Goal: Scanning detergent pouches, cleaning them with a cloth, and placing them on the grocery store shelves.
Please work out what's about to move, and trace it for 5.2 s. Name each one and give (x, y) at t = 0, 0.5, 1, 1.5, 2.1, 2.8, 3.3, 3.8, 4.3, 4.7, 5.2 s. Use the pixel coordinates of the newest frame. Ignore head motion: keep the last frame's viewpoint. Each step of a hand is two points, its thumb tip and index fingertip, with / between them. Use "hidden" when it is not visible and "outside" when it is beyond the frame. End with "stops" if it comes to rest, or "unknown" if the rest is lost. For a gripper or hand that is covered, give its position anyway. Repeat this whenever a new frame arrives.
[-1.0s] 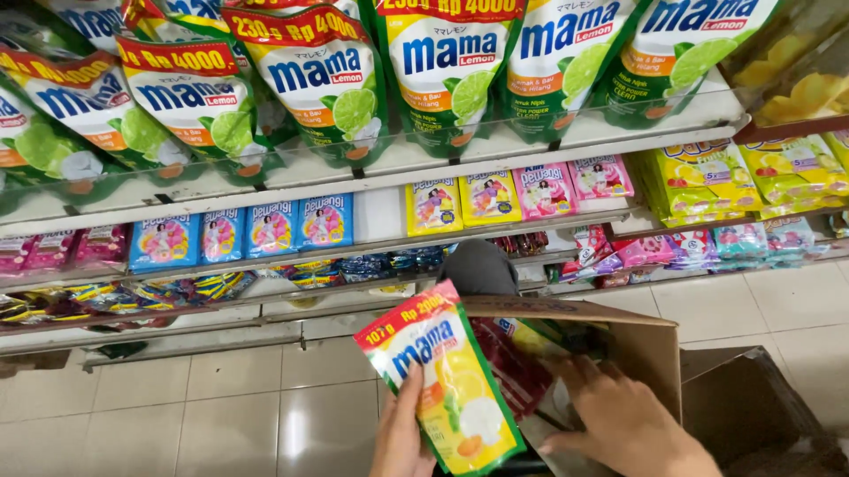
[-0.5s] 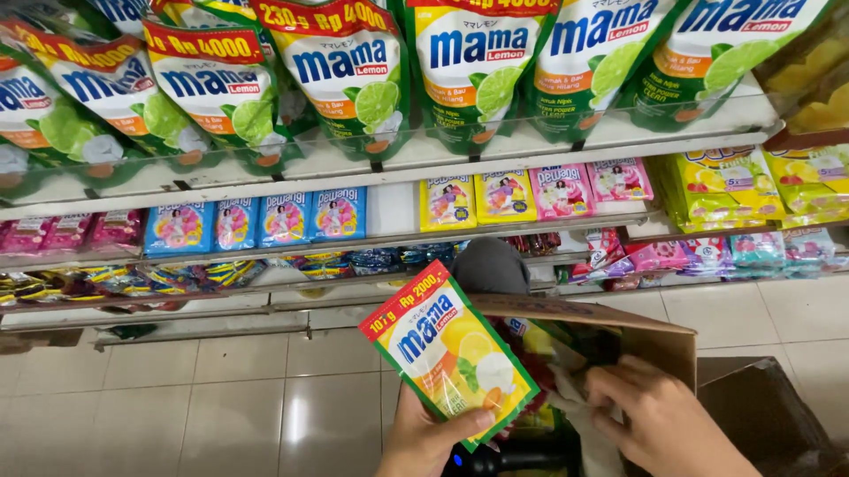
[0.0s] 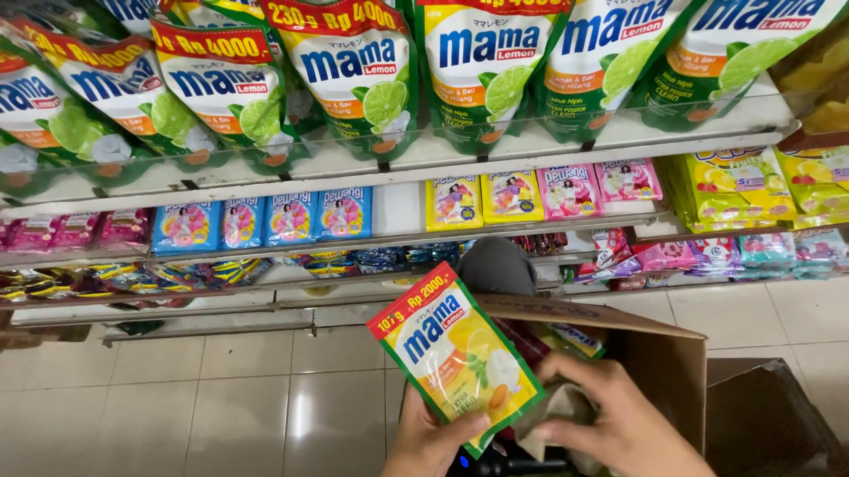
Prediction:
small yellow Mama Lemon detergent pouch: (454, 358) (469, 350) (501, 320) (499, 369) (468, 374) (466, 383) (471, 378) (465, 373) (454, 361) (449, 369) (444, 359)
beige cleaning cloth: (557, 417) (544, 418) (540, 413) (557, 466) (519, 365) (492, 358) (497, 322) (479, 342) (502, 378) (490, 341) (487, 385)
left hand: (484, 418)/(463, 352) (509, 437)/(461, 339) (491, 406)/(427, 317) (468, 403)/(473, 357) (411, 374)/(441, 309) (412, 385)/(453, 317) (407, 366)/(453, 318) (398, 368)/(432, 317) (388, 371)/(422, 314) (369, 367)/(416, 309) (374, 363)/(422, 310)
right hand: (545, 433)/(547, 396) (548, 402)/(549, 381) (560, 384)/(562, 374) (566, 454)/(570, 436) (513, 391)/(519, 347) (481, 381)/(473, 359) (509, 328)/(505, 310) (488, 345)/(476, 333) (478, 422)/(450, 406) (499, 347)/(491, 334) (494, 406)/(480, 387)

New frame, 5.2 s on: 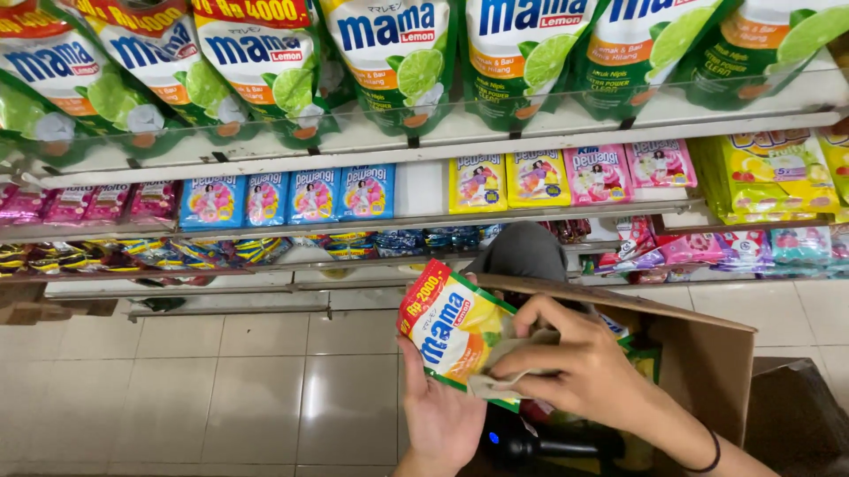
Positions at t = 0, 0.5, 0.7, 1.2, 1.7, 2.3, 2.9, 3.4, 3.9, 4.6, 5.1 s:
small yellow Mama Lemon detergent pouch: (467, 337) (471, 345) (471, 352) (486, 340) (437, 368) (507, 407) (516, 396) (490, 372) stops
beige cleaning cloth: (511, 364) (530, 324) (540, 314) (566, 338) (516, 390) (476, 399) (510, 335) (521, 323) (532, 286) (512, 350) (510, 343)
left hand: (397, 337)/(446, 288) (399, 340)/(441, 289) (394, 343)/(435, 292) (407, 345)/(425, 283) (343, 408)/(395, 295) (415, 364)/(512, 312) (478, 366)/(524, 344) (433, 340)/(485, 302) (426, 340)/(478, 294) (423, 346)/(474, 301) (430, 344)/(478, 301)
right hand: (517, 385)/(504, 365) (531, 325)/(537, 305) (543, 311)/(549, 297) (543, 363)/(566, 349) (498, 456)/(501, 441) (486, 394)/(476, 378) (528, 323)/(536, 316) (536, 330)/(522, 307) (548, 312)/(531, 286) (533, 347)/(514, 326) (504, 347)/(484, 330)

